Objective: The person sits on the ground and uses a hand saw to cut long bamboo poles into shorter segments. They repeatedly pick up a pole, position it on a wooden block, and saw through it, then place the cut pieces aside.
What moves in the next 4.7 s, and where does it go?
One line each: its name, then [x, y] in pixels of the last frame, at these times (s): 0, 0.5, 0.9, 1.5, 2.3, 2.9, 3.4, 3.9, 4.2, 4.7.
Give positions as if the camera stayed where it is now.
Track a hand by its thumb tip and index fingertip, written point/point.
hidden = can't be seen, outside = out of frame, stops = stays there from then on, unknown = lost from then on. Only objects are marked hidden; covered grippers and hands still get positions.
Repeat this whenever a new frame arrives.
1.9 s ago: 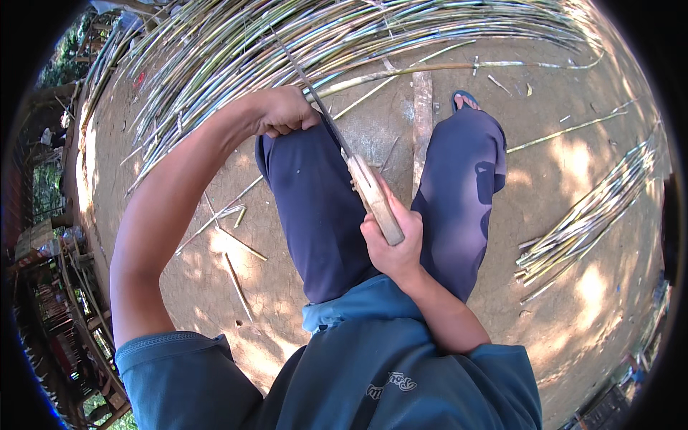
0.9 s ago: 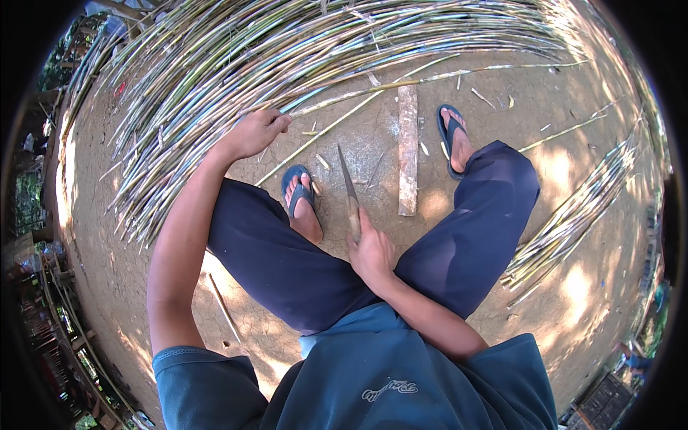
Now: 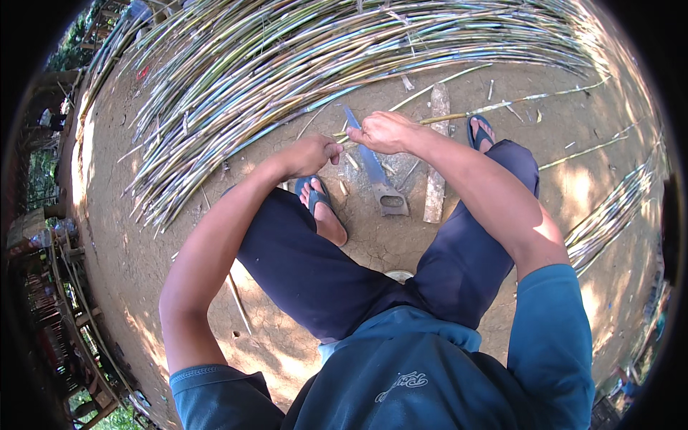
long yellowish bamboo pole: [473, 112] [466, 113] [473, 88] [513, 85] [624, 206] hidden hidden hidden hidden hidden
long thin bamboo pole with reddish end: [398, 106] [398, 106] [398, 106] [398, 106] [398, 106] [398, 106] [398, 106] [389, 68] [290, 97] [447, 93]
left hand: [345, 147]/[331, 163] [329, 174]/[319, 175] [348, 164]/[346, 140] [406, 126]/[411, 116] [414, 162]/[420, 160] [313, 160]/[312, 157] [308, 173]/[302, 164] [311, 153]/[310, 148] [314, 110]/[314, 102] [417, 106]/[433, 88]
right hand: [346, 135]/[377, 142] [349, 144]/[365, 149] [367, 120]/[383, 131] [454, 87]/[465, 87] [560, 271]/[556, 265] [545, 282]/[541, 287] [562, 282]/[570, 288] [576, 173]/[584, 166] [499, 165]/[502, 158] [516, 78]/[498, 81]

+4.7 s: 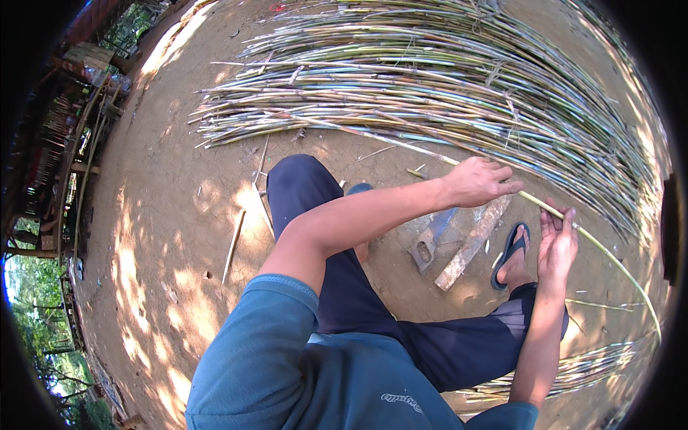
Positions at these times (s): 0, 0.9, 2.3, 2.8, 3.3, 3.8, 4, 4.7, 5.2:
hand saw with wooden handle: [436, 228] [436, 228] [444, 222] [445, 236] [443, 268] [447, 263] [455, 261] [453, 261] [422, 259]
long thin bamboo pole with reddish end: [521, 193] [507, 182] [498, 235] [505, 232] [516, 236] [518, 245] [512, 244] stops
left hand: [498, 188]/[516, 183] [350, 135]/[343, 131] [407, 225]/[405, 220] [409, 218]/[410, 212] [428, 223]/[425, 219] [435, 230]/[427, 236] [425, 219]/[424, 230] [416, 236]/[413, 231] [414, 232]/[408, 227]
right hand: [575, 211]/[561, 206] [553, 219]/[550, 213] [417, 269]/[418, 262] [412, 290]/[422, 281] [413, 322]/[422, 322] [410, 324]/[419, 319] [420, 321]/[428, 315] [427, 322]/[432, 330] [421, 303]/[422, 315]

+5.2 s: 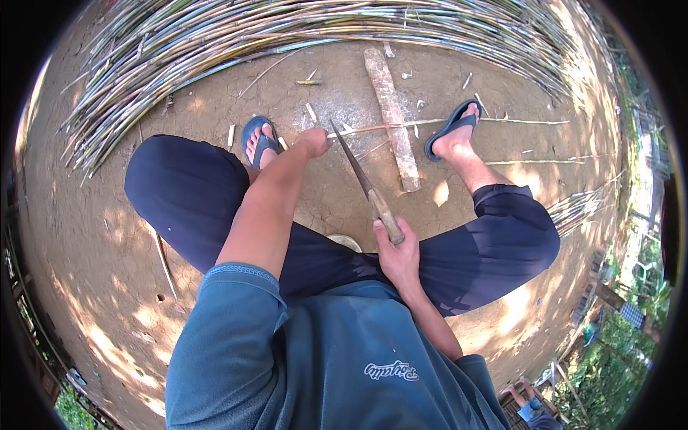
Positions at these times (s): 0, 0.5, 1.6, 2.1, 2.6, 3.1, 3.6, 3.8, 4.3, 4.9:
hand saw with wooden handle: [363, 181] [363, 178] [372, 178] [367, 165] [357, 149] [359, 148] [361, 158] [370, 172] [355, 148] [366, 165]
long thin bamboo pole with reddish end: [441, 121] [452, 114] stops
right hand: [377, 220]/[383, 231] [374, 221]/[382, 231] [387, 222]/[392, 230] [382, 211]/[386, 216] [374, 199]/[378, 206] [374, 195]/[378, 201] [376, 201]/[382, 210] [384, 216]/[389, 224] [371, 195]/[377, 202] [379, 210]/[383, 217]

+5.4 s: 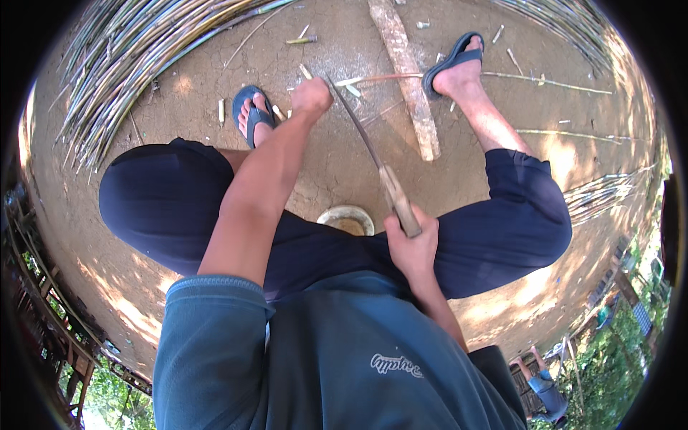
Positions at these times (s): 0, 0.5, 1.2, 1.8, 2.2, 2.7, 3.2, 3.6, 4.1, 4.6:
hand saw with wooden handle: [375, 158] [354, 118] [353, 115] [363, 137] [365, 144] [366, 139] [355, 115] [353, 113] [366, 139] [373, 146]
left hand: [323, 96]/[319, 93] [322, 94]/[319, 91] [321, 92]/[317, 91] [318, 93]/[313, 91] [319, 90]/[314, 89] [318, 90]/[314, 87] [318, 86]/[314, 84] [318, 89]/[314, 87] [319, 88]/[315, 86] [317, 83]/[313, 81]
right hand: [389, 222]/[392, 224] [366, 165]/[371, 171] [370, 171]/[375, 177] [374, 187]/[378, 193] [374, 189]/[379, 194] [375, 187]/[381, 192] [365, 170]/[371, 172] [365, 167]/[372, 171] [377, 198]/[384, 203] [383, 209]/[388, 214]

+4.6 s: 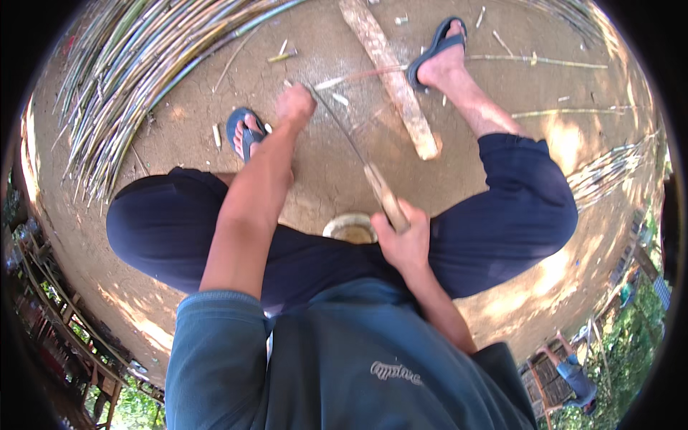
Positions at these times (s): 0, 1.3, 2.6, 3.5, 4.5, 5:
hand saw with wooden handle: [360, 157] [351, 146] [373, 142] [336, 112] [343, 130] [347, 117]
left hand: [306, 97]/[302, 96] [303, 101]/[300, 98] [308, 86]/[299, 86] [308, 84]/[301, 84] [297, 88]/[298, 89] [299, 82]/[298, 84]
right hand: [377, 219]/[383, 223] [360, 192]/[366, 191] [387, 200]/[390, 205] [353, 157]/[355, 158] [361, 179]/[370, 184] [368, 173]/[377, 178]

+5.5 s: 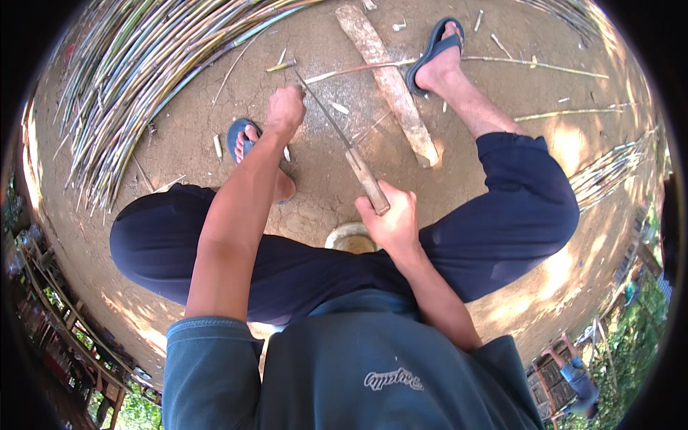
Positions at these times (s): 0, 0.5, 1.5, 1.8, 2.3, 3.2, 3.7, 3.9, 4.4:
hand saw with wooden handle: [345, 143] [368, 174] [494, 164] [520, 177] [538, 188] [593, 286] [569, 263] [557, 257] hidden
long thin bamboo pole with reddish end: [466, 58] [473, 60] [473, 60] [473, 60] [523, 51] [626, 280] [593, 247] hidden hidden
left hand: [301, 95]/[300, 98] [287, 113]/[280, 100] [395, 129]/[385, 132] [381, 115]/[369, 104] [364, 38]/[349, 42] [539, 301]/[556, 275] [331, 62]/[332, 57] [295, 101]/[297, 102] [233, 111]/[232, 114]
right hand: [357, 188]/[362, 178] [389, 229]/[398, 232] [494, 253]/[489, 256] [506, 265]/[500, 266] [491, 273]/[489, 278] [570, 282]/[576, 278] [552, 259]/[556, 263] [538, 253]/[543, 257] [499, 248]/[504, 255]

